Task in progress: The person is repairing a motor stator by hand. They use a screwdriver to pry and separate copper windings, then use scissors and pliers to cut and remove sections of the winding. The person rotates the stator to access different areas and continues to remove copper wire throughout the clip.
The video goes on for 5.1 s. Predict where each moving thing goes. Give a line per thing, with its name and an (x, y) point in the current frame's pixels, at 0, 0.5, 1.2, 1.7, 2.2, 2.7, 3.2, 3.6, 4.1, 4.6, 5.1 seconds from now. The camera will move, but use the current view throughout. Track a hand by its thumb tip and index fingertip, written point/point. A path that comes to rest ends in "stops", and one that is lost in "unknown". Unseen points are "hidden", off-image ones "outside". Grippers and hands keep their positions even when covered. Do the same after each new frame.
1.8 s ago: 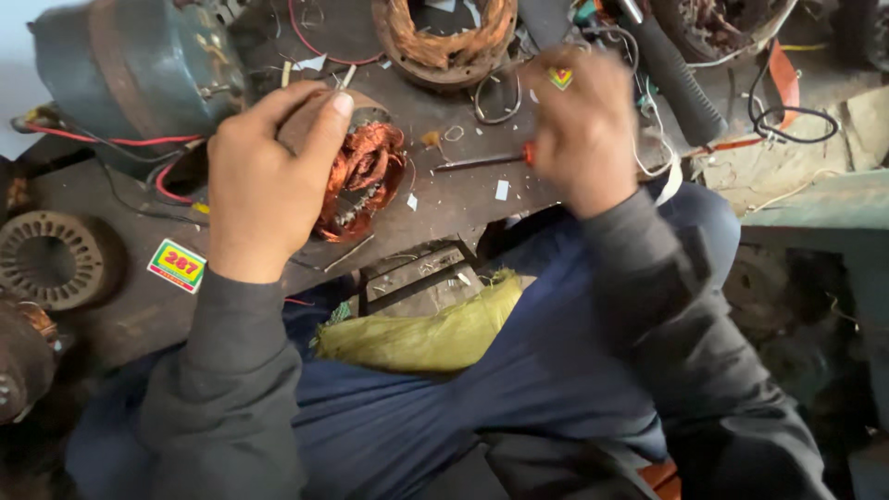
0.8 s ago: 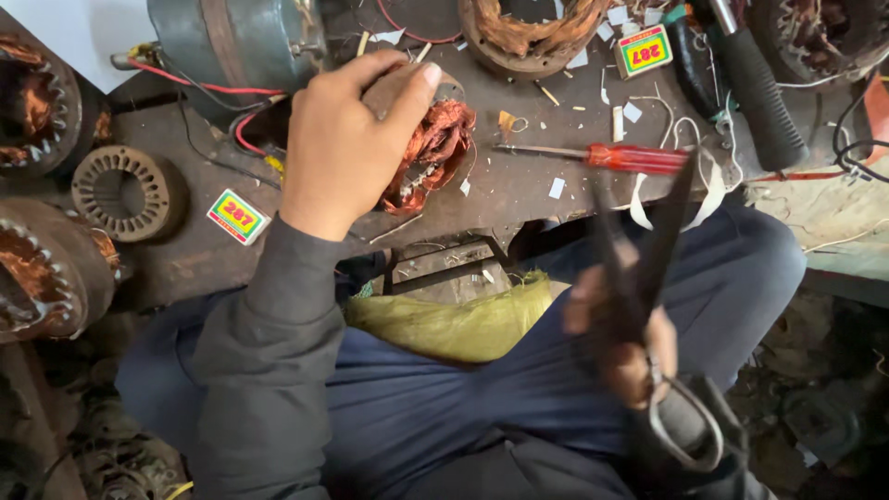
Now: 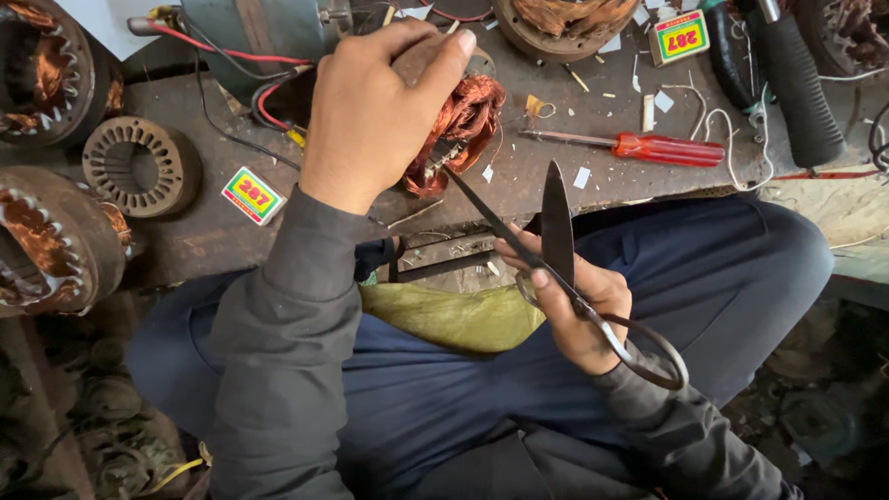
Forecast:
small stator with copper windings: (439, 111) (445, 108) (448, 109) (458, 100) (453, 103) (450, 99) (453, 102) (456, 95) (449, 106) (445, 102) (439, 98)
large metal scissors: (563, 285) (568, 283) (549, 276) (591, 247) (609, 208) (587, 235) (586, 233) (611, 190) (609, 194) (672, 198) (729, 67)
left hand: (466, 41)/(443, 42) (469, 42)/(444, 41) (456, 30)/(436, 40) (470, 20)/(448, 30) (463, 30)/(438, 35) (456, 22)/(435, 32) (458, 27)/(442, 34) (462, 27)/(443, 29) (455, 31)/(431, 37) (452, 33)/(425, 34) (445, 20)/(418, 12)
right hand: (543, 268)/(526, 227) (548, 265)/(530, 225) (531, 264)/(520, 226) (567, 237)/(551, 204) (576, 208)/(560, 178) (562, 231)/(549, 205) (561, 227)/(553, 207) (574, 197)/(566, 172) (570, 185)/(562, 159) (648, 195)/(628, 184) (817, 24)/outside

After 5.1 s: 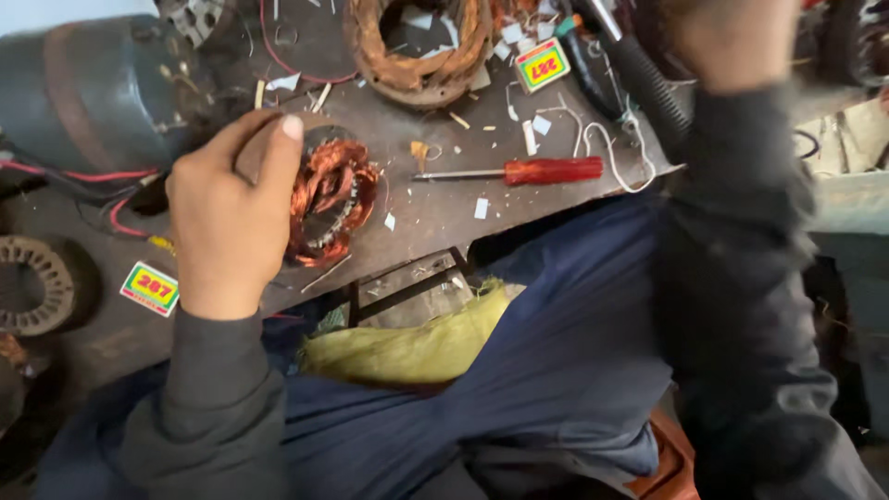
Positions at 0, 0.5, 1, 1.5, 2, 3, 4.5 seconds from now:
small stator with copper windings: (310, 187) (314, 190) (309, 190) (295, 193) (300, 195) (310, 201) (333, 213)
large metal scissors: (538, 179) (532, 108) stops
teal and black pliers: (590, 58) (590, 58) (562, 51) (587, 44) (635, 216) (394, 276) (417, 295)
red-handled screwdriver: (510, 174) (510, 174) (510, 174) (510, 174) (497, 195) stops
left hand: (290, 123)/(271, 112) (303, 130)/(279, 121) (297, 133)/(277, 129) (280, 138)/(270, 132) (284, 139)/(271, 136) (336, 169)/(297, 146) (371, 195)/(309, 144)
right hand: (649, 52)/(649, 27) outside (565, 110)/(581, 73) (611, 87)/(629, 65) (661, 249)/(684, 179) (433, 305)/(405, 257) (461, 323)/(447, 296)

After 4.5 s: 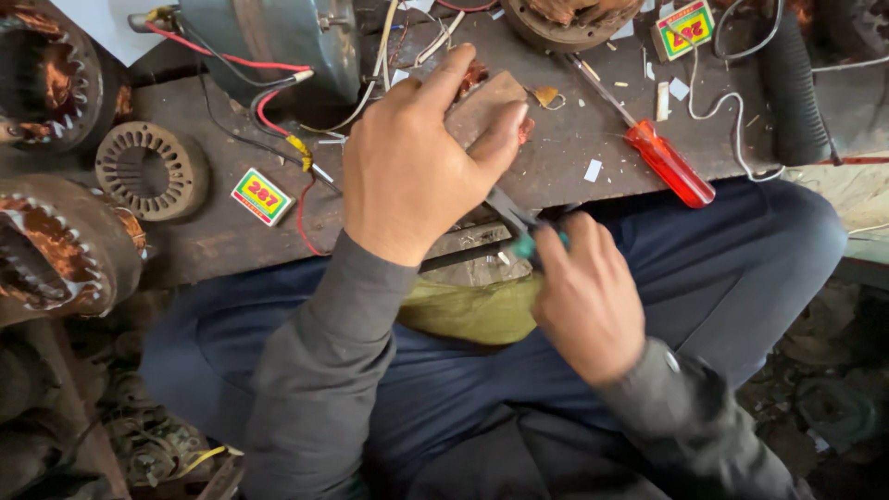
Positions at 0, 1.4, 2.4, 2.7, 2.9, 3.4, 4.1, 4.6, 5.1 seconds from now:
small stator with copper windings: (472, 125) (453, 121) (456, 119) (457, 130) (455, 127) stops
teal and black pliers: (528, 233) (504, 211) (529, 292) (561, 310) (541, 257) (511, 226) (523, 224) (509, 227) (492, 228)
left hand: (519, 112)/(468, 41) (496, 85)/(456, 39) (489, 98)/(469, 65) (489, 93)/(471, 67) (495, 88)/(468, 64) (498, 95)/(453, 46) (506, 95)/(467, 46) (506, 102)/(456, 38) (501, 103)/(454, 55)
right hand: (553, 275)/(545, 243) (529, 252)/(522, 219) (559, 329)/(540, 302) (592, 345)/(563, 300) (562, 303)/(548, 262) (501, 261)/(497, 245) (499, 229)/(508, 251) (493, 251)/(510, 264) (492, 251)/(512, 242)

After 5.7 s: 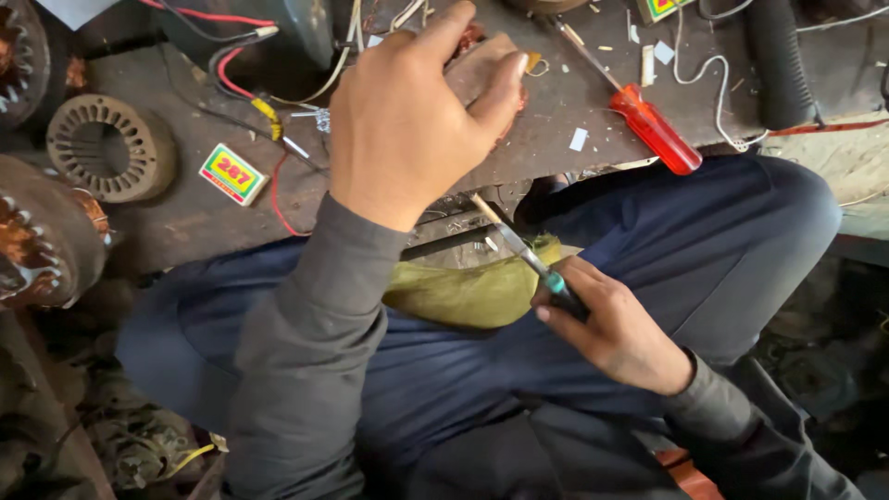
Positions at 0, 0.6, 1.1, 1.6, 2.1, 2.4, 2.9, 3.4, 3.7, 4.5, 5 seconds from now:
small stator with copper windings: (468, 92) (464, 92) (475, 70) (463, 67) (454, 78) (443, 76) (444, 76) (465, 83) (462, 82) (458, 76) (457, 76)
large metal scissors: (725, 6) (725, 6) (725, 6) (725, 6) (796, 149) (839, 236) (545, 291) (527, 282) (530, 286) (567, 260) (593, 253)
teal and black pliers: (549, 278) (731, 126) (683, 4) (676, 20) stops
left hand: (519, 64)/(482, 19) (508, 30)/(472, 29) (511, 4)/outside (504, 3)/outside outside outside (495, 6)/outside (525, 39)/(482, 39) (516, 26)/(473, 32) (481, 11)/outside (484, 8)/(449, 11)
right hand: (547, 312)/(551, 299) (694, 165)/(696, 150) (668, 48)/(690, 17) outside outside (859, 246)/(835, 175) (537, 307)/(502, 302) (521, 303)/(485, 301) (521, 306)/(485, 306) (557, 256)/(533, 216) (571, 237)/(562, 198)

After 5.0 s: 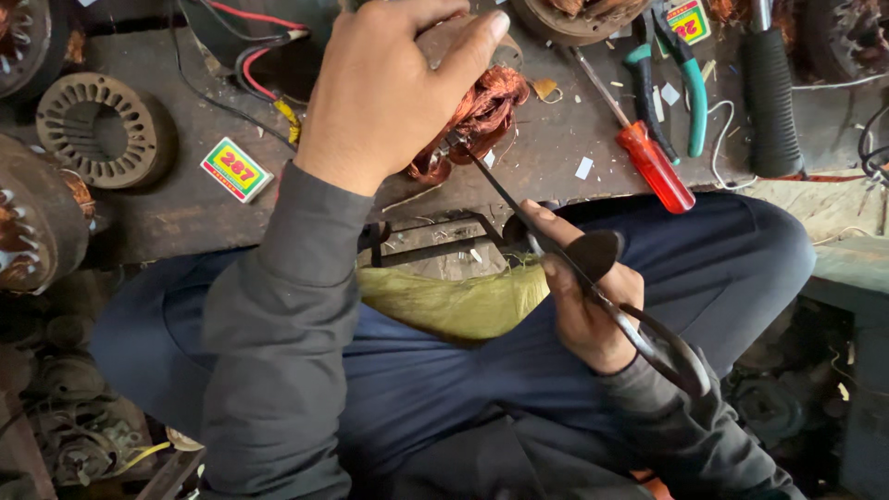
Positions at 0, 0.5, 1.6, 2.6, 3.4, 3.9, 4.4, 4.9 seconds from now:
large metal scissors: (576, 271) (576, 260) (586, 239) (709, 26) stops
left hand: (496, 32)/(460, 31) (496, 18)/(468, 17) (500, 22)/(472, 20) (502, 14)/(474, 8) (500, 13)/(462, 7) (488, 6)/(455, 2) (490, 3)/(466, 9) (498, 17)/(460, 1)
right hand: (555, 254)/(549, 217) (553, 252)/(545, 219) (575, 239)/(562, 209) (537, 161)/(548, 135) (485, 146)/(492, 133) (475, 131)/(479, 120) (472, 130)/(488, 134) (478, 136)/(482, 130)

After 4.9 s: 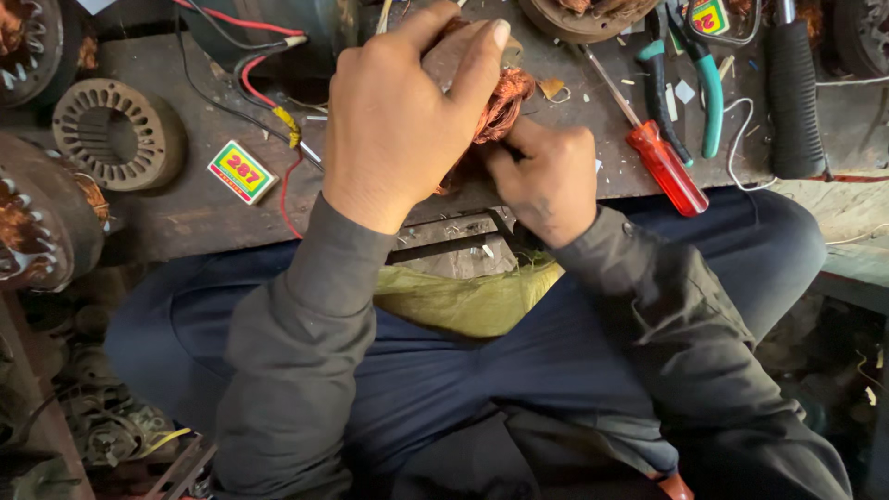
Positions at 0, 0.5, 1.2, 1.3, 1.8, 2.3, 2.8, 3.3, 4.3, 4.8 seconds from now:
small stator with copper windings: (465, 93) (471, 90) (479, 98) (480, 99) (464, 97) (472, 103) (475, 101) (482, 97) (470, 68) (487, 128)
small white insulation strip: hidden (543, 130) (587, 102) stops
left hand: (501, 29)/(462, 9) (499, 27)/(467, 8) (522, 52)/(468, 26) (523, 53)/(468, 23) (507, 45)/(456, 18) (497, 24)/(475, 21) (507, 14)/(475, 16) (507, 18)/(477, 17) (484, 27)/outside (551, 121)/outside
right hand: (485, 143)/(489, 137) (554, 134)/(556, 121) (471, 177)/(492, 178) (466, 176)/(488, 184) (482, 177)/(497, 174) (788, 99)/(813, 57) (546, 168)/(558, 148) (523, 150)/(521, 151) (640, 104)/(652, 99) (799, 48)/(819, 31)

